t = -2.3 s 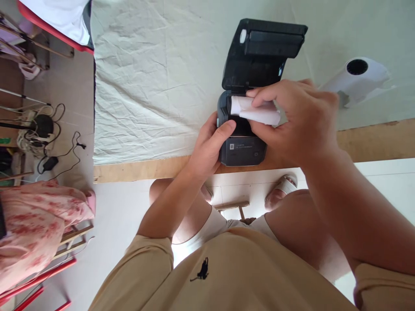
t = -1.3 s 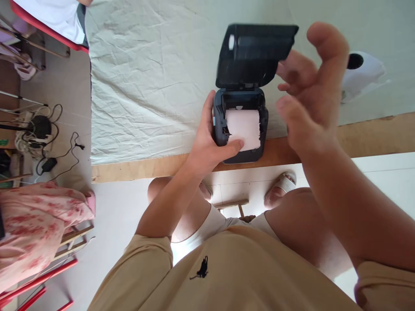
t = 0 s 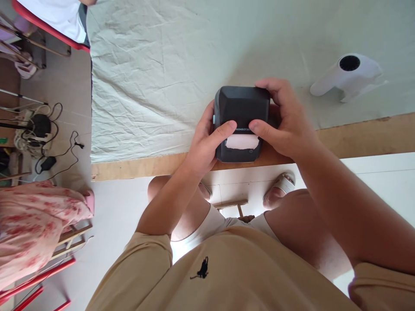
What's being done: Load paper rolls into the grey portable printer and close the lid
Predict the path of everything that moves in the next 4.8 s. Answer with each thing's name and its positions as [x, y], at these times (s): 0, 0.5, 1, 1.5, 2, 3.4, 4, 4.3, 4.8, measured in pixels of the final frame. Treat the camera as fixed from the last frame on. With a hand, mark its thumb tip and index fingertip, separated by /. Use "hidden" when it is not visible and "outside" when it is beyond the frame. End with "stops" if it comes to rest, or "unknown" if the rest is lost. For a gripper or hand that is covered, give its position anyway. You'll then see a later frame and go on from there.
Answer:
paper roll with narrow core: [243, 142] [244, 142] [240, 138] [245, 122] [255, 118] [286, 92] stops
paper roll with wide black core: [342, 75] [342, 75] [342, 75] [342, 75] [342, 75] [332, 79] [332, 80] [328, 83] [303, 96]
left hand: [238, 107]/[235, 105] [228, 104]/[236, 95] [204, 95]/[224, 116] [209, 100]/[230, 117] [216, 101]/[225, 127] [214, 102]/[224, 119] [209, 104]/[222, 116] [208, 103]/[222, 115] [214, 102]/[231, 114]
right hand: [244, 127]/[247, 89] [246, 127]/[248, 91] [246, 132]/[251, 84] [260, 92]/[272, 103] [262, 120]/[252, 106] [310, 100]/[321, 71] [314, 101]/[325, 60] [310, 104]/[313, 65] unknown

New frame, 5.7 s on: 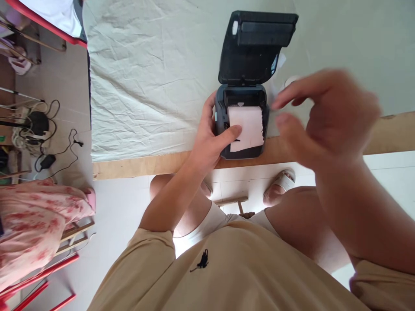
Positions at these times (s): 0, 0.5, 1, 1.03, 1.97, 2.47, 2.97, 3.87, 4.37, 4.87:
paper roll with wide black core: [246, 124] [248, 143] [249, 143] [249, 143] [248, 116] [249, 122] [371, 52] [333, 77] [335, 77] [339, 78]
left hand: [244, 117]/[227, 92] [247, 128]/[228, 101] [239, 103]/[238, 106] [238, 103]/[238, 104] [207, 91]/[233, 110] [211, 94]/[230, 119] [213, 91]/[229, 110] [197, 95]/[224, 109] stops
right hand: [273, 119]/[269, 109] [269, 107]/[289, 123] [247, 121]/[278, 129] [248, 121]/[278, 128] [259, 100]/[273, 93] [250, 125]/[252, 111] [351, 48]/[369, 42] [310, 99]/[319, 70] [314, 102]/[317, 67] [321, 102]/[321, 65]

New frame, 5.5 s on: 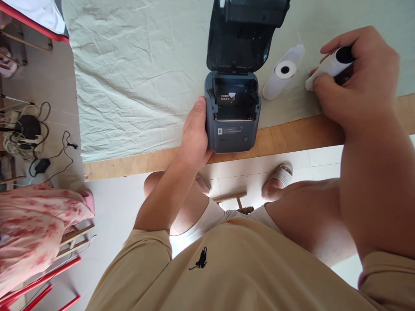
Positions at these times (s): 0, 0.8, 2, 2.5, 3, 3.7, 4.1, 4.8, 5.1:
paper roll with narrow core: [279, 79] [279, 79] [277, 87] [278, 94] [283, 91] [254, 97] [238, 100] [236, 116] [236, 133]
paper roll with wide black core: [332, 66] [333, 66] [337, 56] stops
left hand: [191, 87]/[215, 100] [187, 86]/[215, 102] [189, 89]/[214, 102] [189, 88]/[214, 103] [194, 82]/[218, 102] [196, 86]/[219, 98] [224, 93]/[224, 98] [242, 123]/[222, 87] [238, 124]/[217, 87]
right hand: [317, 91]/[313, 56] [309, 90]/[309, 57] [273, 105]/[271, 72] [260, 104]/[264, 88] [266, 105]/[267, 74] unknown

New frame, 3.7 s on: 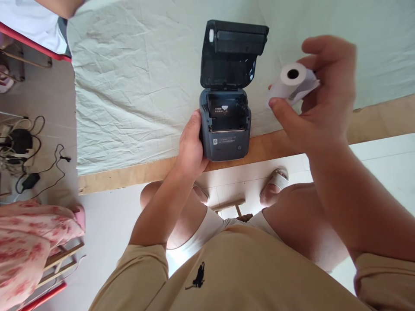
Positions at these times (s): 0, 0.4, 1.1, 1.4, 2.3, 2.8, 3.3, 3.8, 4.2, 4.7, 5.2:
paper roll with narrow core: [246, 108] [231, 111] [229, 126] [230, 140] [230, 139] [227, 128] [234, 119] [293, 81] [267, 95] [263, 96] [263, 96]
paper roll with wide black core: [311, 75] [311, 75] [311, 75] [311, 75] [311, 75] [311, 75] [311, 75] [311, 75] [311, 75] [309, 77] [300, 83]
left hand: [192, 100]/[214, 110] [217, 107]/[218, 110] [235, 133]/[215, 101] [232, 133]/[211, 100] [198, 98]/[218, 104] [193, 105]/[212, 112] [202, 105]/[216, 126] [196, 105]/[216, 111] [196, 105]/[216, 111] [197, 104]/[218, 111] [196, 101]/[213, 111]

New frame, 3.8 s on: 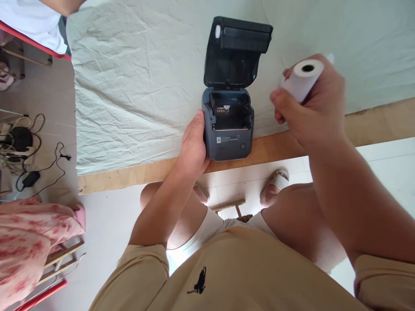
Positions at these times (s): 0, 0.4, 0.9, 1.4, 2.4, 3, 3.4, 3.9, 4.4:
paper roll with narrow core: [300, 83] [271, 96] stops
paper roll with wide black core: [329, 60] [329, 60] [313, 78] [305, 84] [340, 57] [233, 116] [227, 131] [232, 133] [233, 151]
left hand: [198, 105]/[218, 112] [198, 106]/[218, 112] [199, 104]/[220, 112] [198, 102]/[215, 112] [207, 103]/[222, 113] [215, 112]/[224, 117] [228, 120]/[217, 105] [232, 135]/[219, 105] [229, 114]/[223, 113]
right hand: [263, 92]/[280, 84] [258, 113]/[260, 88] [297, 100]/[308, 64] [293, 102]/[296, 66] [296, 92]/[336, 25] [246, 113]/[239, 123] [247, 133]/[245, 135] [278, 103]/[283, 57] [238, 118]/[266, 131]

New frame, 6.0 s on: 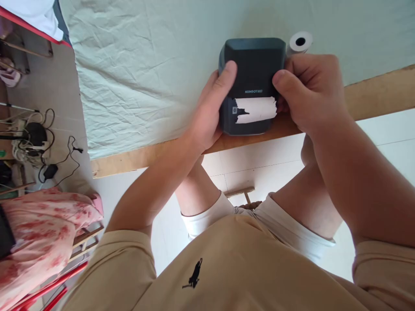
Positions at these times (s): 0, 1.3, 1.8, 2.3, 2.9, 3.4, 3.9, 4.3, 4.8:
paper roll with narrow core: [299, 45] [299, 45] [299, 45] [299, 45] [294, 87] [296, 80] [273, 75] [255, 72] [253, 94]
paper roll with wide black core: [255, 110] [253, 83] [399, 12] [344, 27] [344, 27] [344, 27] [344, 27] [344, 27] hidden
left hand: [233, 42]/[251, 75] [220, 66]/[238, 73] [226, 60]/[242, 71] [219, 64]/[241, 73] [220, 58]/[239, 77] [219, 58]/[238, 73] [246, 62]/[247, 69] [237, 65]/[246, 72] [251, 91]/[239, 53]
right hand: [259, 76]/[286, 97] [274, 72]/[291, 47] [339, 30]/[355, 37] [315, 51]/[344, 18] [284, 105]/[277, 88] [282, 101]/[273, 81] unknown

